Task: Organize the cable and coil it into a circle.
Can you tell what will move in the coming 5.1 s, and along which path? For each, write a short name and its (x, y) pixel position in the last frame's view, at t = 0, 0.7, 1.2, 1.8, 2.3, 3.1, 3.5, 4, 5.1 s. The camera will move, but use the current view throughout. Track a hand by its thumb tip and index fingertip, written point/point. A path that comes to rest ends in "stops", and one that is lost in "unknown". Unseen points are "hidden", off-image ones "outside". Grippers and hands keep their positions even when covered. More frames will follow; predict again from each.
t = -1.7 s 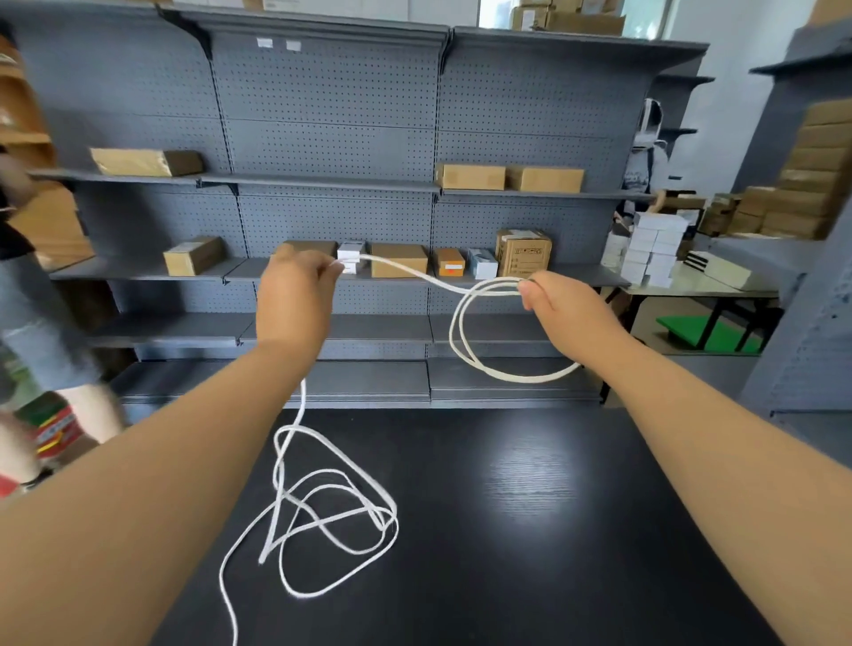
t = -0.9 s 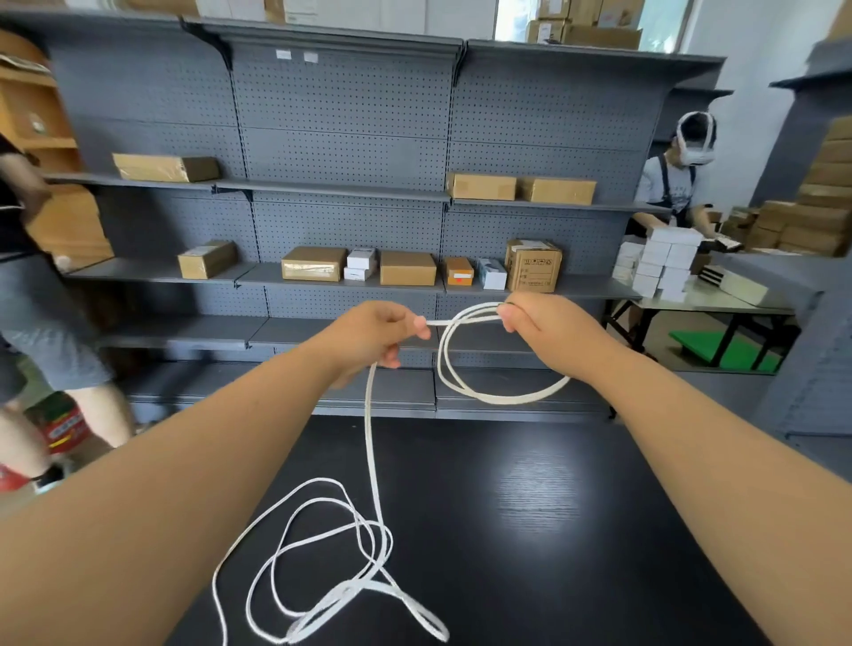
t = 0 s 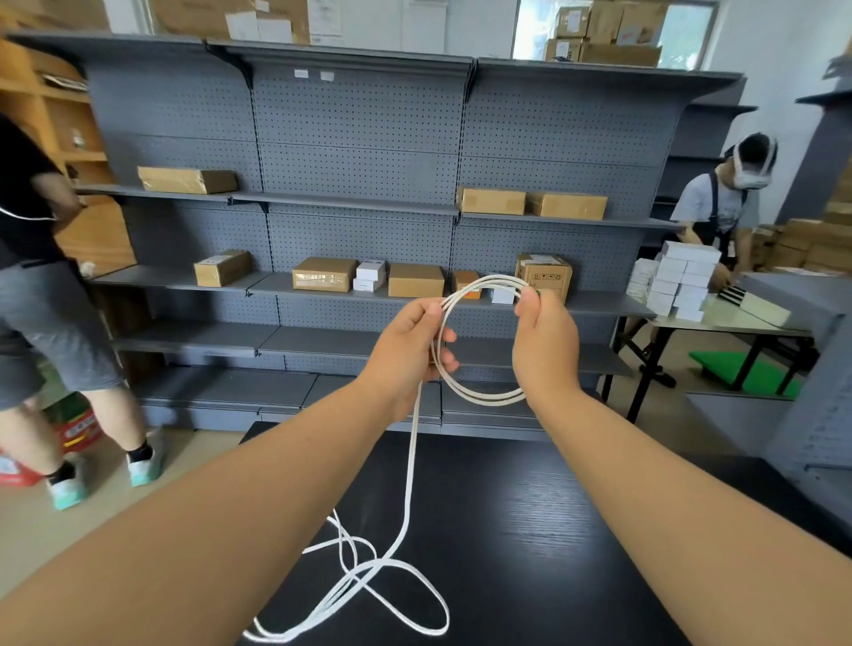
white cable with green connector: (442, 372) (425, 396) (399, 401) (386, 382) (367, 390) (384, 375) (380, 378) (371, 387) (386, 381)
left hand: (437, 304)/(456, 310) (443, 287)/(456, 306) (423, 293)/(429, 313) (387, 306)/(400, 318) (393, 307)/(389, 324) (387, 306)/(405, 321) (392, 307)/(410, 328) (402, 311)/(411, 335) (390, 316)/(404, 324)
right hand: (532, 286)/(517, 309) (503, 306)/(476, 333) (450, 304)/(439, 323) (459, 289)/(447, 306) (424, 301)/(418, 304) (477, 288)/(455, 298) (481, 300)/(461, 311) (446, 302)/(438, 296) (478, 301)/(464, 320)

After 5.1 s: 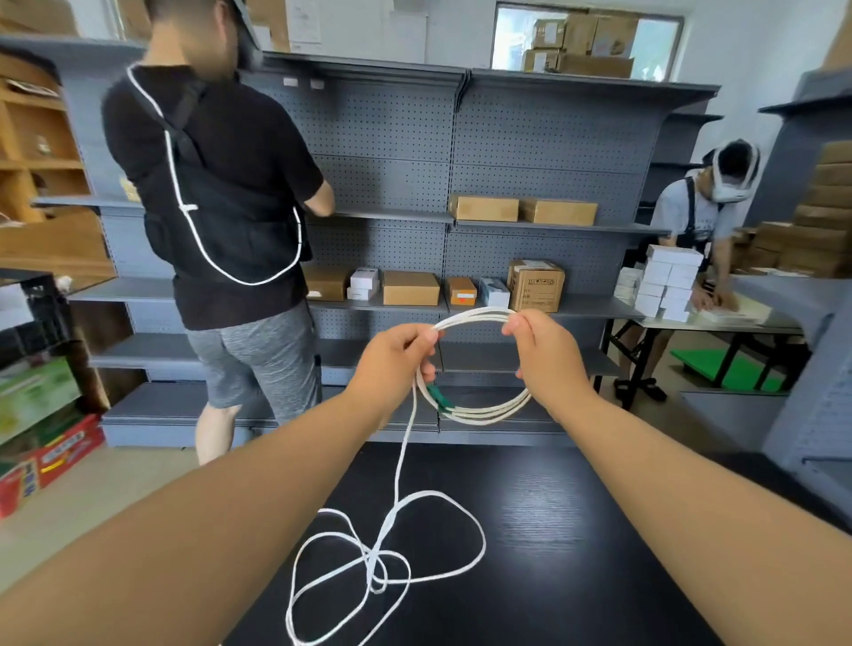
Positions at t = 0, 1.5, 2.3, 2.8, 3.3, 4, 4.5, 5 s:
white cable with green connector: (429, 397) (441, 405) (409, 415) (415, 419) (405, 419) (412, 415) (458, 408) (494, 392)
left hand: (430, 331)/(444, 339) (443, 361)/(454, 371) (442, 327)/(432, 348) (441, 349)/(443, 358) (434, 351)/(440, 352) (457, 348)/(453, 350) (451, 371)/(461, 385) (466, 359)/(471, 359)
right hand: (519, 314)/(503, 333) (503, 312)/(492, 331) (473, 313)/(461, 318) (482, 316)/(470, 329) (484, 324)/(471, 329) (464, 333)/(465, 353) (513, 307)/(509, 331) (569, 290)/(556, 310)

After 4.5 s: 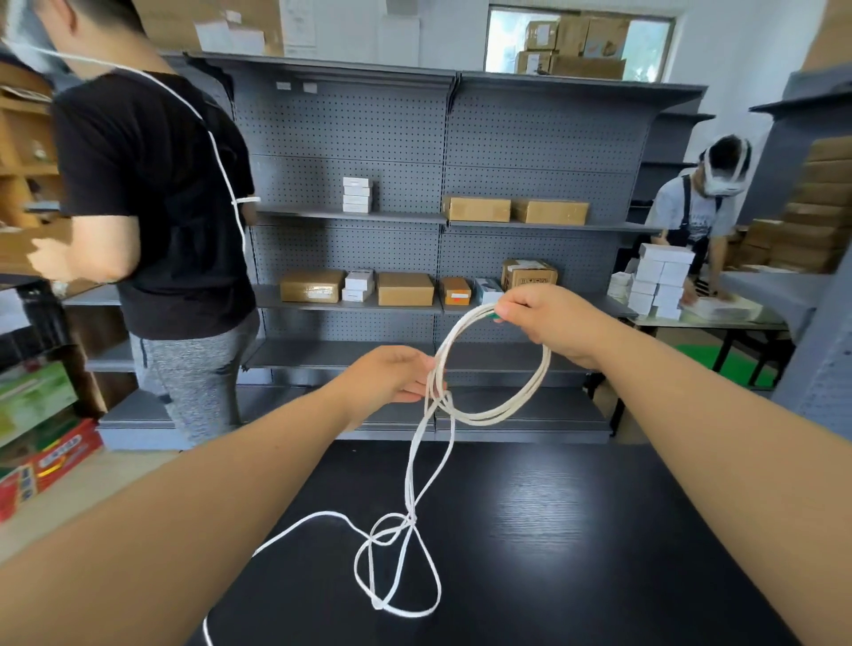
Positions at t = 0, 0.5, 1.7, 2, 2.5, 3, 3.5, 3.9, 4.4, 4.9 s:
white cable with green connector: (441, 401) (474, 385) (402, 416) (389, 410) (373, 396) (402, 391) (402, 379) (409, 380) (390, 402) (391, 405)
left hand: (434, 365)/(444, 379) (447, 353)/(452, 353) (344, 296)/(344, 306) (341, 324)/(340, 331) (312, 243)/(332, 236) (340, 336)/(331, 346) (347, 257)/(337, 270) (319, 236)/(308, 220) (298, 295)/(272, 299) (383, 332)/(390, 365)
right hand: (493, 303)/(490, 326) (543, 285)/(533, 305) (453, 328)/(456, 352) (449, 329)/(450, 351) (437, 309)/(434, 335) (465, 314)/(463, 336) (468, 309)/(469, 330) (473, 313)/(472, 335) (453, 326)/(453, 348) (449, 323)/(449, 344)

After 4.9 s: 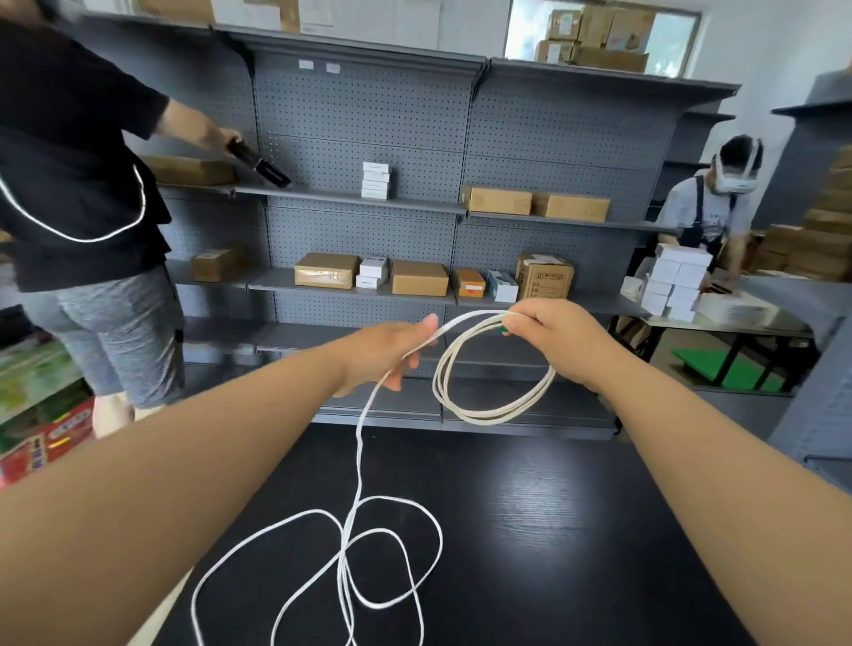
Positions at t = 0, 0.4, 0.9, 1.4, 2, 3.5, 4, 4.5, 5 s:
white cable with green connector: (441, 393) (452, 380) (454, 382) (424, 364) (424, 386) (432, 400) (447, 397) (434, 389) (420, 391)
left hand: (437, 319)/(436, 353) (457, 307)/(478, 336) (462, 309)/(472, 325) (444, 272)/(445, 282) (455, 299)/(454, 311) (470, 307)/(460, 318) (456, 320)/(469, 332) (453, 303)/(455, 320) (469, 308)/(465, 319)
right hand: (504, 314)/(501, 335) (533, 289)/(521, 308) (548, 293)/(530, 307) (521, 321)/(499, 329) (484, 309)/(466, 322) (489, 319)/(480, 319) (518, 298)/(507, 302) (532, 309)/(516, 312) (492, 313)/(483, 313)

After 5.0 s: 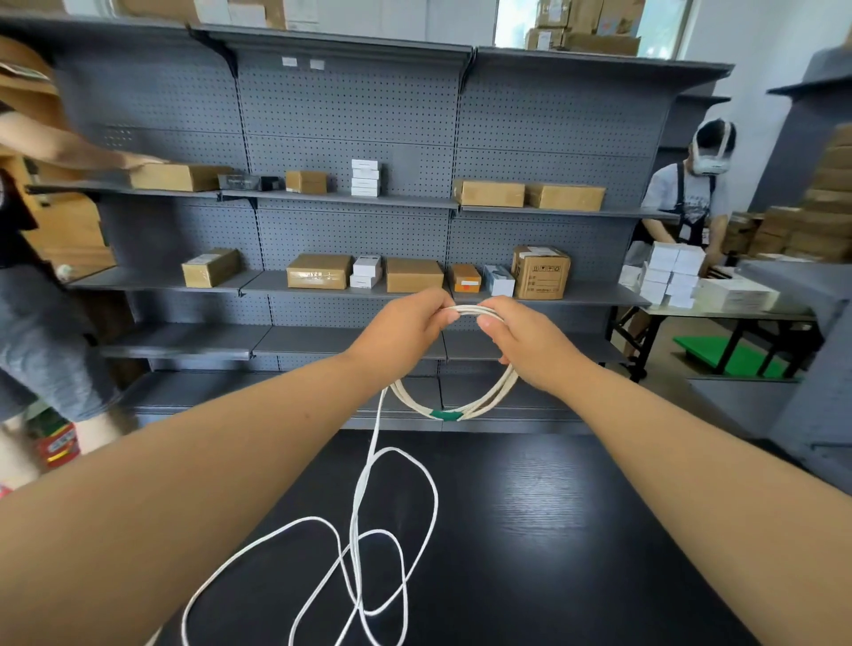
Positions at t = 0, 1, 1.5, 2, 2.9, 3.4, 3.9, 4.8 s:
white cable with green connector: (406, 398) (446, 397) (434, 397) (425, 403) (435, 397) (442, 402) (472, 384) (462, 379)
left hand: (453, 309)/(451, 320) (449, 331)/(458, 336) (453, 312)/(449, 330) (459, 313)/(454, 330) (456, 306)/(449, 328) (464, 317)/(470, 333) (468, 348)/(476, 351) (464, 313)/(473, 313)
right hand: (478, 313)/(470, 313) (518, 295)/(510, 304) (526, 316)/(520, 335) (492, 313)/(488, 322) (524, 312)/(512, 324) (488, 318)/(488, 326) (534, 291)/(528, 300) (547, 302)/(532, 312)

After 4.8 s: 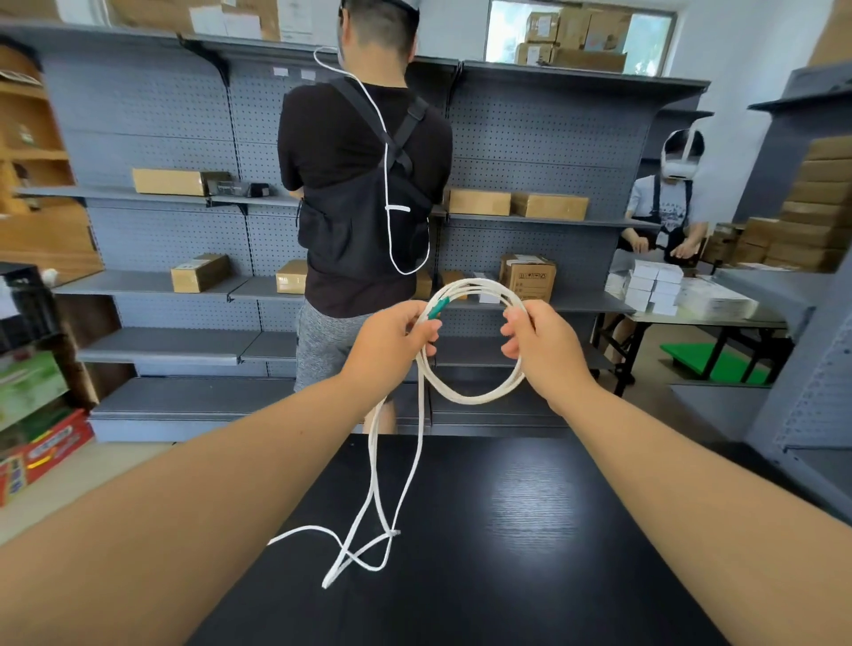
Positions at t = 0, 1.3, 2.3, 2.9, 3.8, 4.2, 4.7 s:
white cable with green connector: (433, 380) (414, 374) (415, 396) (411, 408) (407, 420) (410, 423) (434, 415)
left hand: (435, 316)/(444, 317) (410, 285)/(427, 274) (419, 296)/(427, 302) (426, 314)/(421, 321) (415, 324)/(426, 299) (438, 332)/(452, 326) (440, 311)/(459, 338)
right hand: (514, 306)/(501, 315) (480, 283)/(467, 274) (477, 298)/(464, 291) (477, 307)/(465, 300) (476, 318)/(474, 296) (452, 331)/(446, 295) (472, 317)/(475, 317)

